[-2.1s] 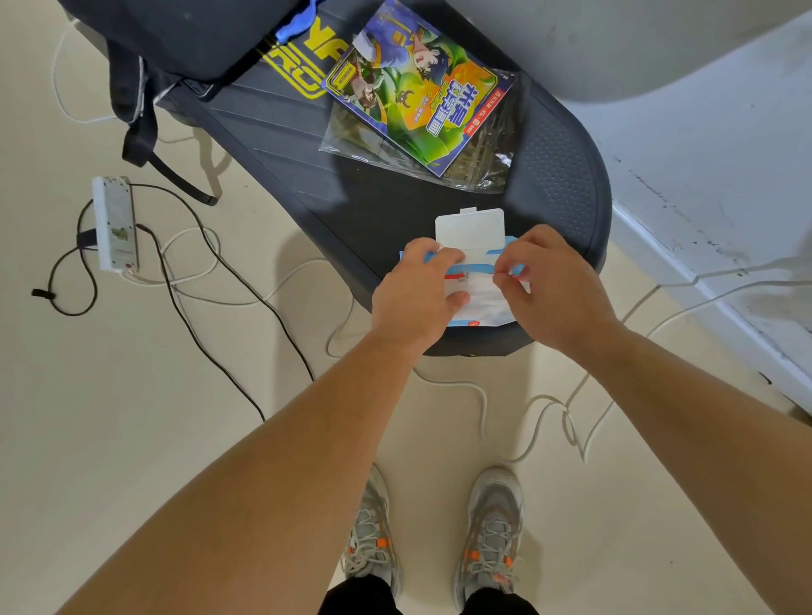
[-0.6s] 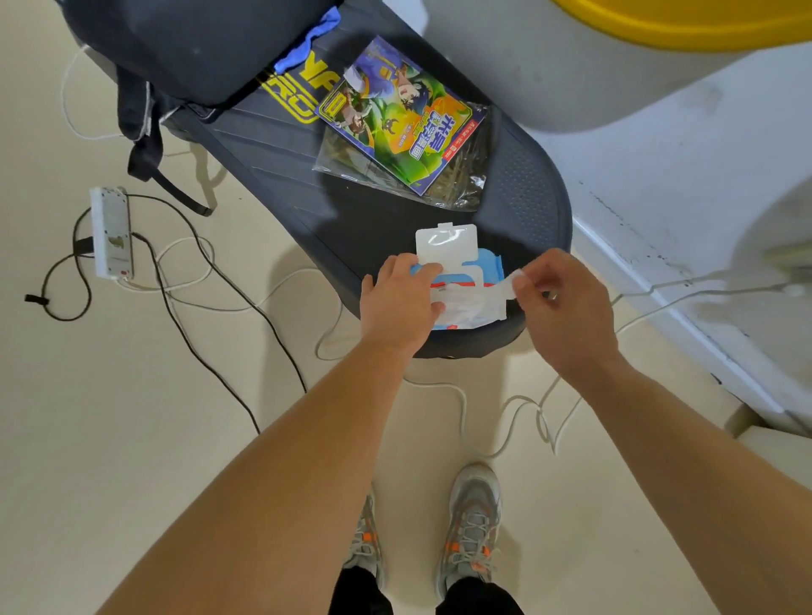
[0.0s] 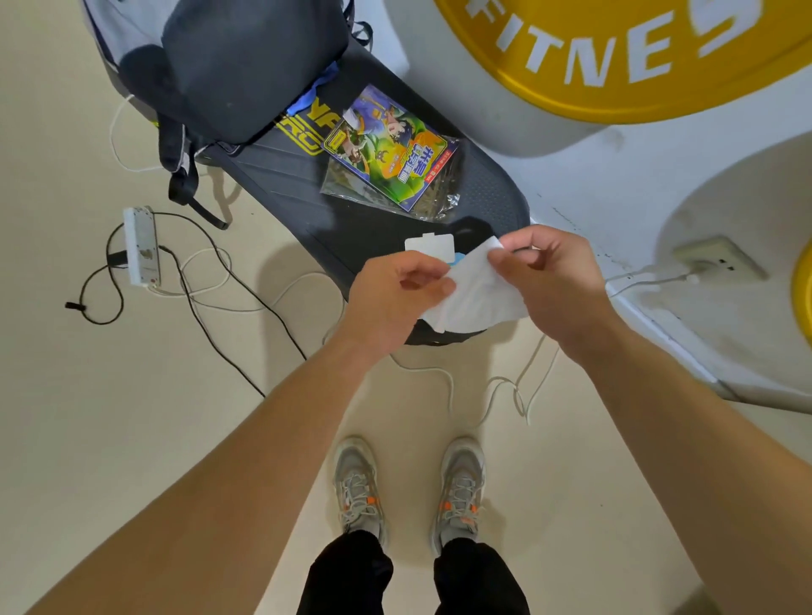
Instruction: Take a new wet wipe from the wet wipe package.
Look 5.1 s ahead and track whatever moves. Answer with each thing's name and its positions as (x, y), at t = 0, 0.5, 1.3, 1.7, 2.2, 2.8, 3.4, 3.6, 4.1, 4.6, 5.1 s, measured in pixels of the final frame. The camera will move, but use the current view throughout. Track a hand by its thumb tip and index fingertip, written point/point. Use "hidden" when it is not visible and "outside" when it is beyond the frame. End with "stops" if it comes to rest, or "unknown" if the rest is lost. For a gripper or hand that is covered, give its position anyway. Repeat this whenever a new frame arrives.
blue and white wet wipe package: (449, 264) (449, 264) (449, 264) (449, 264) (449, 264) (449, 264) (449, 264) (449, 264) (449, 264) (431, 282) (426, 285)
white wet wipe: (476, 292) (466, 294) (491, 311) (490, 323) (487, 319) (539, 309) (443, 309) (448, 316) (449, 340) (478, 300) (460, 284)
left hand: (450, 283)/(449, 269) (428, 272)/(421, 260) (471, 299)/(480, 295) (475, 291)/(480, 292) (465, 289)/(473, 292) (353, 295)/(363, 297) (376, 300)/(380, 298) (396, 301)/(398, 298) (438, 305)/(433, 293) (432, 286)/(426, 273) (419, 273)/(419, 272)
right hand: (494, 252)/(494, 254) (503, 294)/(491, 284) (496, 302)/(487, 294) (498, 290)/(491, 301) (505, 287)/(492, 298) (601, 306)/(586, 322) (505, 309)/(516, 313) (479, 315)/(490, 306) (440, 319)/(445, 299) (481, 279)/(481, 276) (466, 267)/(466, 262)

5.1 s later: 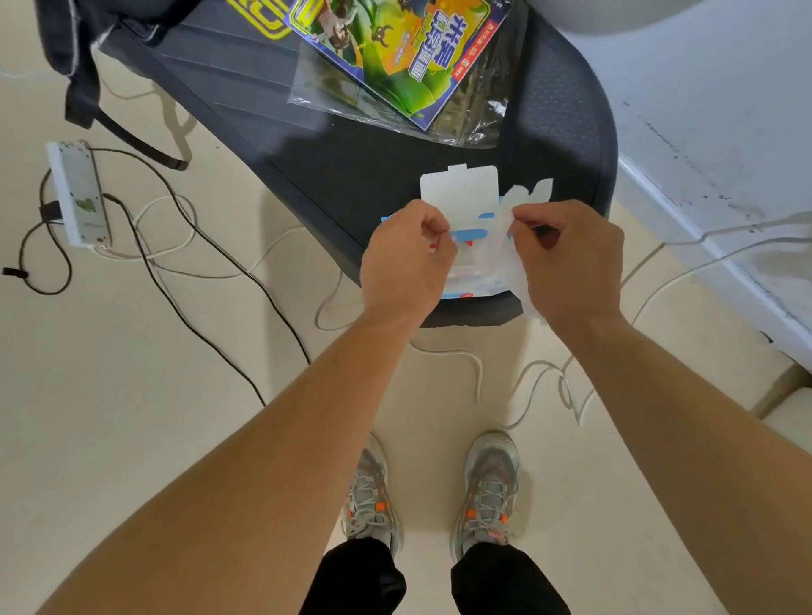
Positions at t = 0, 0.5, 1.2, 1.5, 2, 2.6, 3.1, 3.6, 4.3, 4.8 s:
white wet wipe: (509, 247) (471, 303) (495, 335) (500, 341) (503, 347) (507, 355) (503, 352) (505, 336) (496, 311) (517, 340)
left hand: (443, 230)/(444, 229) (422, 240)/(420, 239) (418, 233)/(418, 237) (415, 234)/(416, 236) (415, 227)/(417, 229) (419, 229)/(422, 234) (423, 229)/(423, 230) (448, 236)/(446, 236) (422, 219)/(408, 169) (434, 200)/(439, 189)
right hand: (521, 219)/(519, 210) (460, 282)/(455, 246) (462, 303)/(445, 251) (468, 296)/(449, 241) (476, 303)/(450, 237) (478, 299)/(452, 234) (476, 298)/(454, 228) (487, 290)/(472, 238) (483, 295)/(474, 228) (485, 297)/(459, 227)

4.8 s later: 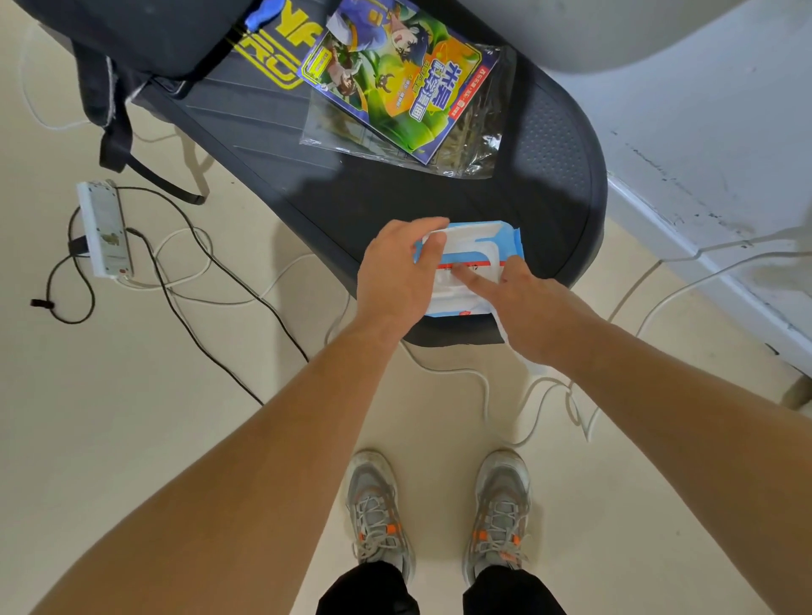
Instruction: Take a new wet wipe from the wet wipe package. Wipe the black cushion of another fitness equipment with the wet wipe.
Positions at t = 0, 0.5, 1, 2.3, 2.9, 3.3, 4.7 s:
blue and white wet wipe package: (458, 270) (459, 271) (456, 273) (492, 296) (492, 296) (492, 296) hidden
white wet wipe: (519, 356) (518, 357) (478, 330) hidden hidden hidden hidden
left hand: (435, 228)/(440, 217) (429, 239)/(432, 227) (420, 315)/(443, 276) unknown
right hand: (487, 316)/(459, 251) (496, 325)/(482, 266) (486, 328)/(477, 283) unknown

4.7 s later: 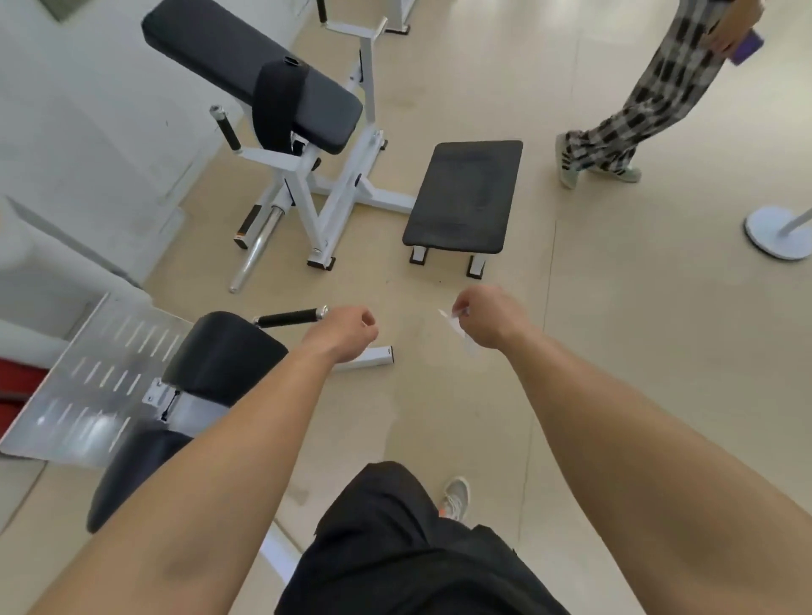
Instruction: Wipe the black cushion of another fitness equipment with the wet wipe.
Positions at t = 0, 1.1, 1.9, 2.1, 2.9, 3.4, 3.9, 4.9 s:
white wet wipe: (458, 327) (364, 53) outside outside (305, 29) (307, 39) (284, 18) (253, 66)
black padded belt with metal buckle: (278, 101) (278, 101) (278, 101) (278, 101) (281, 81) (279, 69) (259, 27) (242, 43)
left hand: (373, 326)/(372, 326) (332, 74)/(330, 83) (267, 18)/(269, 26) (265, 15)/(266, 22) (300, 56)/(285, 54) (300, 61)/(289, 57) (274, 40)/(256, 39) (266, 107)/(247, 110)
right hand: (470, 308)/(454, 311) (375, 43)/(367, 53) outside outside (305, 25)/(304, 33) (307, 30)/(306, 39) (278, 10)/(278, 20) (242, 58)/(243, 71)

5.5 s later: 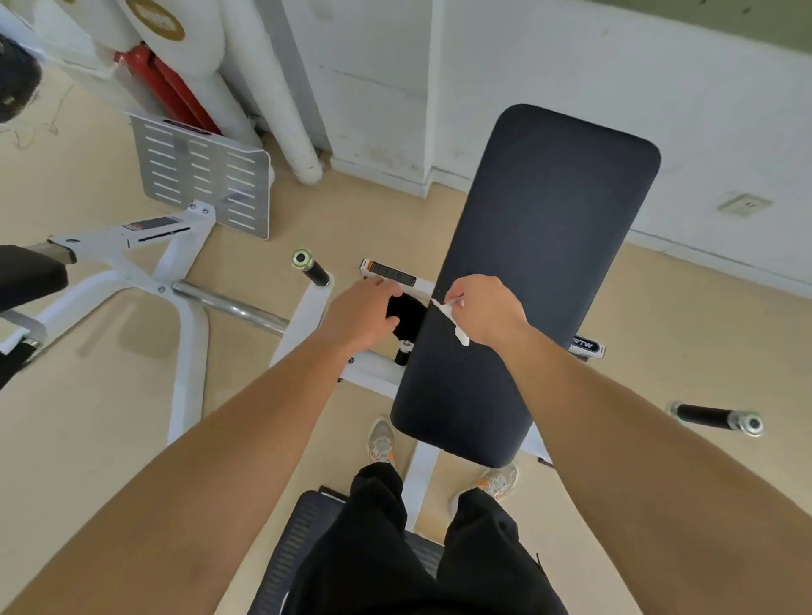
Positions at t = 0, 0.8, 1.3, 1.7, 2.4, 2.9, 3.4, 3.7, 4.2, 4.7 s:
white wet wipe: (453, 322) (538, 300) (518, 295) (522, 294) (538, 287) (531, 289) (526, 242) (540, 170) (534, 166) (537, 152)
black padded belt with metal buckle: (406, 317) (500, 258) stops
left hand: (395, 314)/(398, 288) (516, 282)/(514, 283) (491, 269)/(487, 272) (507, 286)/(501, 286) (515, 271)/(527, 271) (474, 265)/(479, 262) (488, 217)/(492, 214) (502, 157)/(515, 163) (516, 170)/(508, 144) (533, 171)/(532, 133)
right hand: (467, 304)/(448, 299) (573, 293)/(552, 284) (559, 306)/(554, 293) (549, 279)/(544, 283) (547, 268)/(544, 271) (577, 283)/(572, 287) (565, 247)/(571, 235) (581, 164)/(565, 165) (558, 177)/(571, 157) (533, 185)/(548, 148)

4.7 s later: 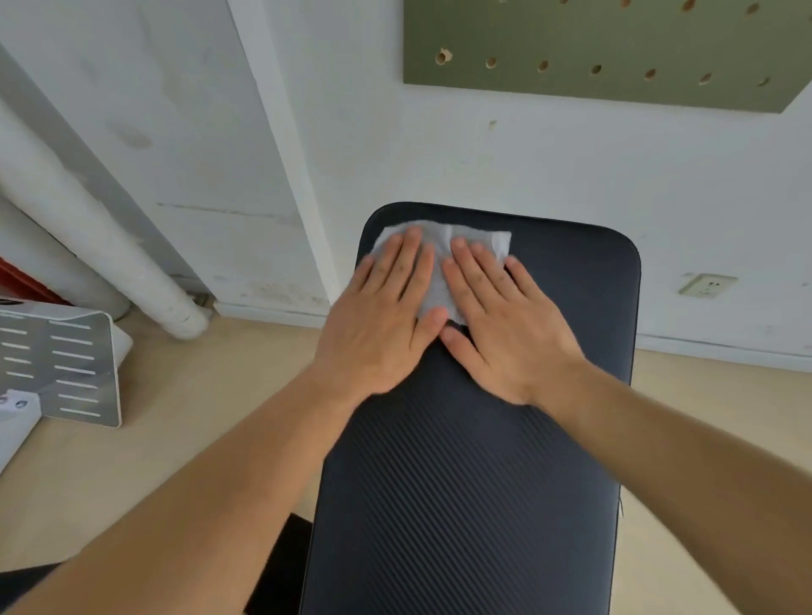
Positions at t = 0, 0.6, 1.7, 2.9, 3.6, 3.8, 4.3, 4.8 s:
white wet wipe: (438, 268) (423, 244) (560, 267) (501, 321) (400, 321) (363, 445) (425, 401) (510, 423)
left hand: (439, 300)/(422, 240) (417, 278)/(402, 211) (550, 303)/(537, 225) (475, 374)/(466, 295) (390, 385)/(373, 305) (352, 511)/(343, 420) (406, 474)/(394, 383) (486, 489)/(475, 395)
right hand: (446, 323)/(457, 259) (440, 305)/(441, 231) (575, 339)/(588, 266) (521, 378)/(531, 302) (416, 376)/(428, 296) (386, 533)/(387, 434) (445, 465)/(457, 377) (541, 496)/(547, 410)

